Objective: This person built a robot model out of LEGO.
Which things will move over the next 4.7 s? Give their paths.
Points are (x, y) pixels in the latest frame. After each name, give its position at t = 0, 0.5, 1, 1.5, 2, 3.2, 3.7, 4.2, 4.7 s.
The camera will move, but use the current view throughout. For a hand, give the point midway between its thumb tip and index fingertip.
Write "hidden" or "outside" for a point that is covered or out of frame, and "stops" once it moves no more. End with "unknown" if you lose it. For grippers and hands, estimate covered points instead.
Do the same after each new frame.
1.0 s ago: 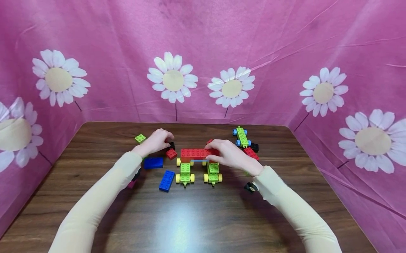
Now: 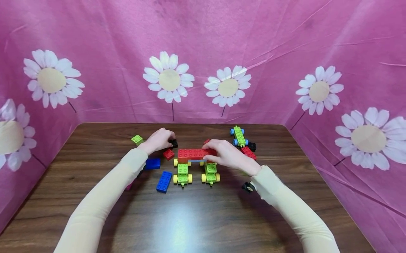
left hand: (176, 143) (177, 143) (177, 139) (176, 142) (176, 148) (179, 153) stops

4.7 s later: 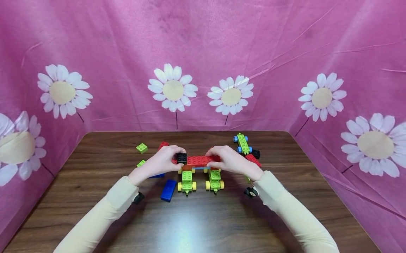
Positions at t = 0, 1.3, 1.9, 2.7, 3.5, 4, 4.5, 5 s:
black square brick: (256, 154) (256, 152) (249, 146) (224, 156) (221, 157) stops
right hand: (210, 164) (263, 153) (256, 146) (230, 157) (225, 158) stops

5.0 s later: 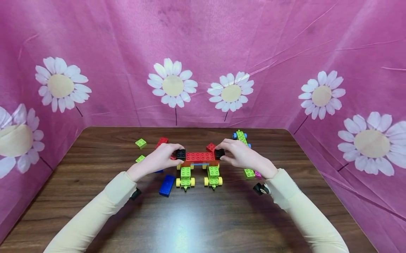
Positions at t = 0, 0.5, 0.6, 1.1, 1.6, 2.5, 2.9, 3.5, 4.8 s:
lime green square brick: (141, 143) (141, 143) (141, 143) (141, 143) (141, 143) (141, 143) (141, 144) (141, 144) (162, 138)
left hand: (187, 158) (187, 158) (187, 158) (187, 158) (187, 159) (181, 156) (168, 150) (143, 142) (163, 140)
right hand: (222, 155) (222, 156) (222, 156) (222, 155) (221, 155) (213, 159) stops

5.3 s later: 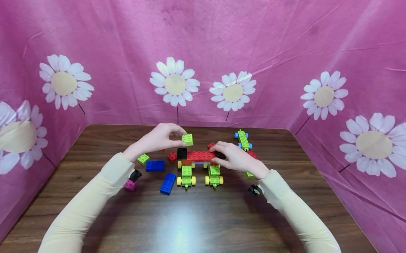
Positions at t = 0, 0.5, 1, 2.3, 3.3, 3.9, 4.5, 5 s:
lime green square brick: (187, 139) (196, 148) (198, 151) stops
left hand: (188, 141) (198, 150) (199, 153) stops
right hand: (214, 158) (215, 158) (214, 158) (215, 157) (214, 158) (213, 158) (214, 159) (238, 153)

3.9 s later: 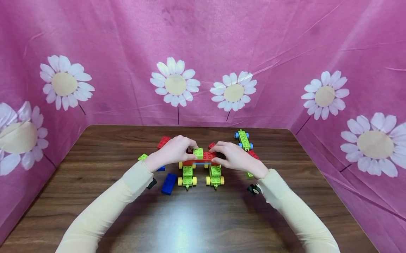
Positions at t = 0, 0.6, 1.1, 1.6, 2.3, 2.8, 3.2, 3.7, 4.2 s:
lime green square brick: (251, 174) (251, 174) (251, 174) (250, 173) (241, 163) (229, 142) (213, 145) (209, 151) (209, 152)
right hand: (214, 159) (214, 159) (239, 154) (254, 175) (245, 165) (233, 144) (217, 147) (211, 153) (209, 155)

